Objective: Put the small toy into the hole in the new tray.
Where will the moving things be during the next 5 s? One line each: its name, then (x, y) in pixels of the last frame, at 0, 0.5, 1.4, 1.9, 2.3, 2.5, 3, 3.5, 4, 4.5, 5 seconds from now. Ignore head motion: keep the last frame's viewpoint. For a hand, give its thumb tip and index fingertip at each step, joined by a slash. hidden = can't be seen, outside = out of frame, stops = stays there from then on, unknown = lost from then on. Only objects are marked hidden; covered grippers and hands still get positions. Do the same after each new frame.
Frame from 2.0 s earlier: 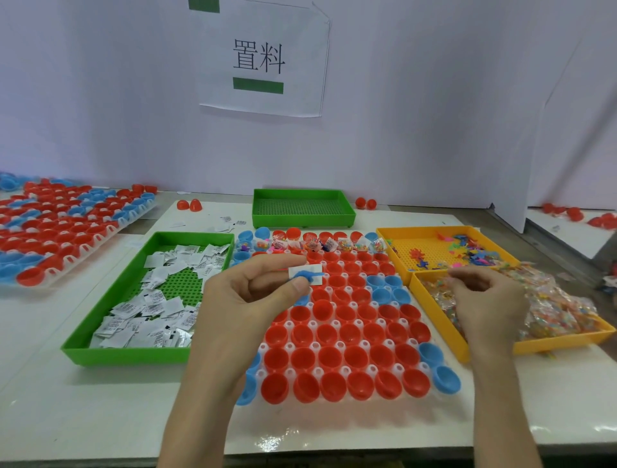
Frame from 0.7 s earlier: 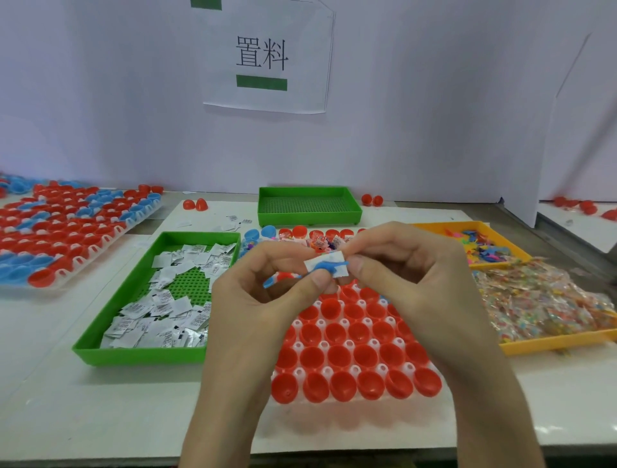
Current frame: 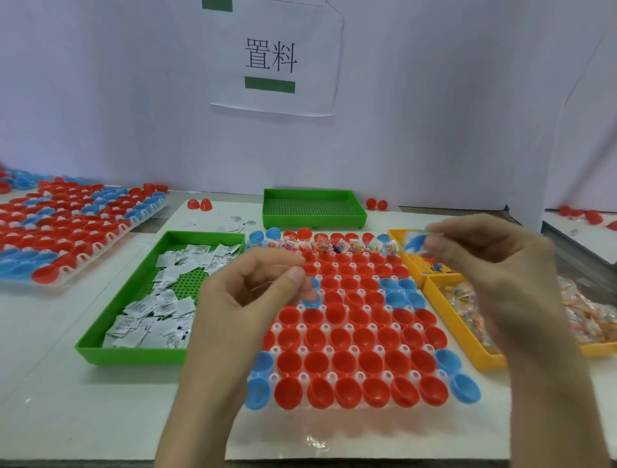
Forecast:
white paper slip with blue toy: (415, 242) (397, 264) (398, 271) stops
white paper slip: hidden hidden hidden hidden hidden (205, 312) (197, 281) (246, 274) (332, 266) (321, 272) (330, 258)
small pink toy: hidden hidden hidden hidden hidden hidden (454, 252) (450, 237) (405, 216) (324, 257) hidden
left hand: (312, 280)/(308, 265) (261, 268)/(266, 253) (258, 267)/(259, 256) (205, 301)/(217, 289) (205, 322)/(211, 301) (206, 309)/(208, 301) (208, 276)/(204, 271) (255, 274)/(257, 276) (337, 277)/(327, 252) (334, 279)/(326, 256) (336, 271)/(327, 268)
right hand: (430, 242)/(430, 226) (395, 261)/(392, 258) (395, 270)/(393, 272) (396, 262)/(400, 259) (454, 266)/(459, 256) (444, 268)/(446, 267) (452, 253)/(450, 239) (446, 237)/(449, 217) (402, 213)/(415, 191) (327, 266)/(331, 247) (331, 266)/(338, 251)

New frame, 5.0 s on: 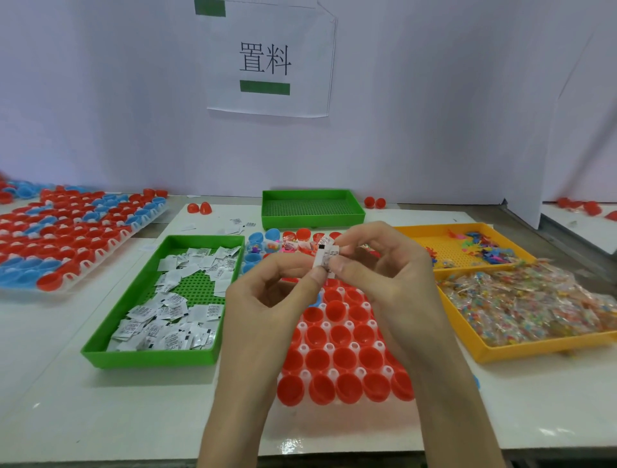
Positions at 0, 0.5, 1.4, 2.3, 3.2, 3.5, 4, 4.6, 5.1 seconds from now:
white paper slip: (326, 257) (320, 271) (300, 270) (313, 259) (310, 273) (295, 277) (317, 280) (363, 246) (383, 263)
clear packet of colorful bits: hidden hidden (454, 282) (323, 272) hidden hidden (320, 286) (358, 248) hidden
left hand: (333, 269)/(323, 266) (326, 272)/(330, 261) (309, 270)/(312, 269) (327, 278)/(325, 263) (322, 283)/(326, 270) (306, 285)/(292, 233) (329, 295)/(315, 243) (293, 279)/(303, 260) (237, 268)/(249, 257)
right hand: (328, 264)/(334, 249) (327, 273)/(328, 258) (467, 280)/(463, 275) (331, 279)/(330, 273) (319, 285)/(315, 260) (304, 284)/(299, 273) (326, 283)/(323, 271) (358, 248)/(360, 242) (378, 264)/(380, 266)

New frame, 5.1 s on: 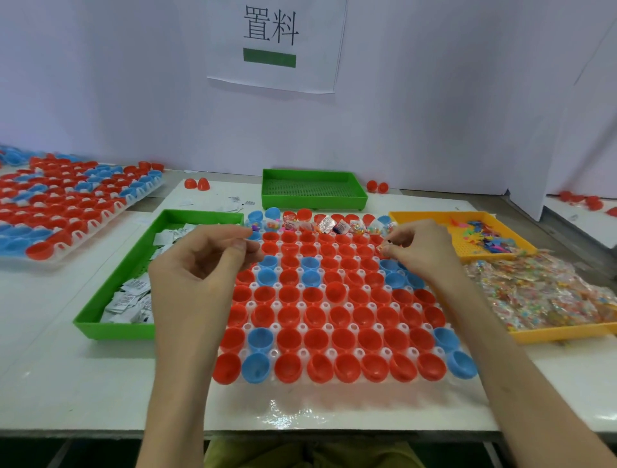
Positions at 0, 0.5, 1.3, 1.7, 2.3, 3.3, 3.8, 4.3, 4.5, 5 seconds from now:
pile of small colorful toys: (485, 237) (485, 237) (485, 237) (485, 237) hidden (434, 242) (424, 241) (426, 241) (425, 243) (431, 239)
left hand: (238, 242)/(251, 231) (240, 242)/(254, 229) (234, 242)/(248, 230) (234, 244)/(250, 230) (209, 293)/(203, 260) (207, 265)/(203, 265) (209, 266)/(206, 268) stops
right hand: (380, 248)/(381, 249) (378, 254)/(376, 252) (382, 248)/(379, 241) (375, 250)/(371, 244) (458, 233)/(465, 222) (441, 222)/(458, 219) (458, 217)/(454, 214) (438, 235)/(423, 229) (469, 218)/(450, 207) (423, 228)/(411, 226)

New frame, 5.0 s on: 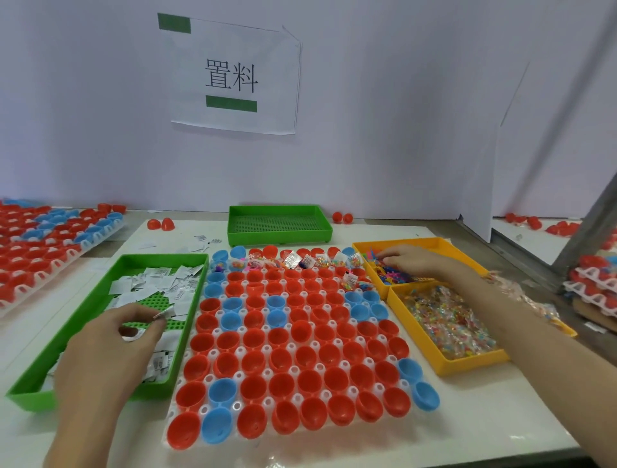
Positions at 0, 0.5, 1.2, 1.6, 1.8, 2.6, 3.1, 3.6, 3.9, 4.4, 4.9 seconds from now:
white paper slip: (164, 314) (141, 301) (148, 303) (168, 298) (170, 305) (233, 298) (275, 292) (273, 295) (281, 279) (280, 285) (268, 283)
light blue toy figure: hidden hidden (397, 264) (409, 257) (408, 255) (352, 236) (296, 276) (284, 295) (289, 284) (286, 286) (271, 285)
left hand: (171, 312)/(165, 319) (152, 300)/(145, 314) (159, 309)/(150, 283) (163, 296)/(177, 285) (184, 312)/(198, 303) (195, 292)/(225, 298) (284, 294)/(275, 294) (284, 305)/(285, 295) (278, 284)/(281, 265) (284, 295)/(278, 266) (267, 291)/(257, 258)
right hand: (385, 258)/(375, 256) (436, 267)/(444, 272) (399, 264)/(395, 263) (405, 246)/(399, 244) (408, 244)/(403, 240) (351, 233)/(356, 220) (297, 277)/(299, 255) (283, 293)/(291, 274) (289, 283)/(299, 270) (293, 274)/(294, 269) (409, 307)/(404, 298)

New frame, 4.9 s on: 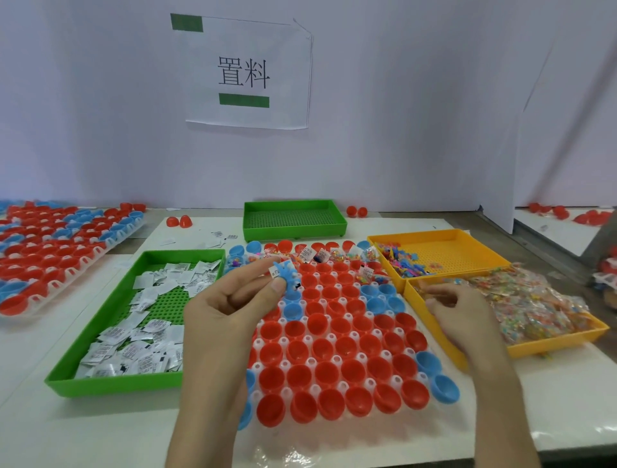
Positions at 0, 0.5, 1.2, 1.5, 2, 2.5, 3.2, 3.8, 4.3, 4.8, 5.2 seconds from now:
white paper slip: (284, 275) (291, 276) (318, 283) (294, 279) (285, 278) (300, 309) (348, 267) (343, 275) (344, 275) hidden hidden
light blue toy figure: (287, 277) (295, 279) (321, 287) (300, 282) (289, 282) (302, 310) (348, 266) (344, 275) (344, 274) (343, 280) (346, 274)
clear packet of colorful bits: hidden (430, 272) (328, 257) (307, 270) hidden hidden hidden hidden hidden hidden hidden
left hand: (283, 283)/(273, 251) (293, 287)/(285, 253) (324, 299)/(313, 276) (318, 308)/(292, 275) (291, 287)/(279, 267) (297, 318)/(293, 287) (234, 274)/(247, 265) (227, 275)/(240, 271) (224, 277)/(234, 271) (225, 280)/(234, 269) (190, 326)/(201, 303)
right hand: (427, 300)/(422, 291) (438, 276)/(436, 269) (332, 264)/(342, 254) (306, 280)/(313, 256) (296, 282)/(293, 260) (296, 322)/(293, 309) (343, 267)/(347, 261) (338, 274)/(343, 273) (337, 277)/(338, 269) (338, 271)/(339, 274) (336, 269)/(334, 266)

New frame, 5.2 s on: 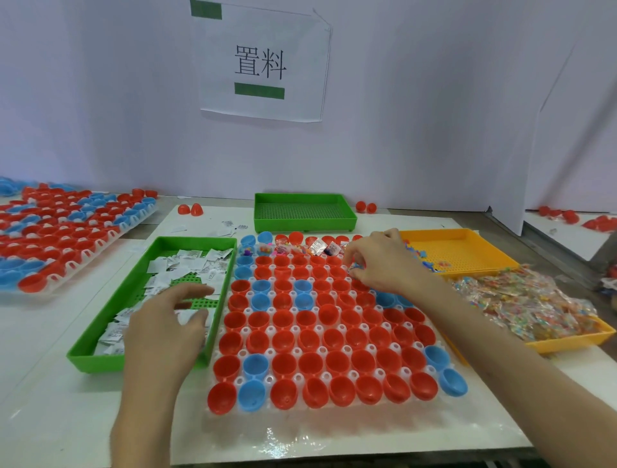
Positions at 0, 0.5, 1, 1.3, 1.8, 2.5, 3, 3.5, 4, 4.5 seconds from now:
white paper slip: hidden hidden (162, 310) (171, 299) (174, 298) (305, 253) (323, 248) (316, 253) (317, 251) (272, 249)
dark blue toy figure: hidden hidden (429, 263) (436, 237) (368, 199) (316, 258) (322, 246) (317, 248) (311, 250) (265, 251)
left hand: (205, 310)/(216, 289) (198, 331)/(219, 301) (194, 293)/(189, 278) (198, 277)/(186, 265) (196, 275)/(182, 267) (303, 262)/(297, 247) (319, 267)/(309, 252) (310, 265)/(295, 251) (322, 265)/(314, 240) (265, 258)/(266, 240)
right hand: (347, 262)/(344, 259) (410, 241)/(411, 234) (426, 262)/(427, 261) (434, 242)/(435, 238) (369, 206)/(363, 189) (320, 261)/(313, 239) (325, 255)/(329, 237) (316, 259)/(327, 239) (309, 268)/(319, 259) (437, 297)/(439, 291)

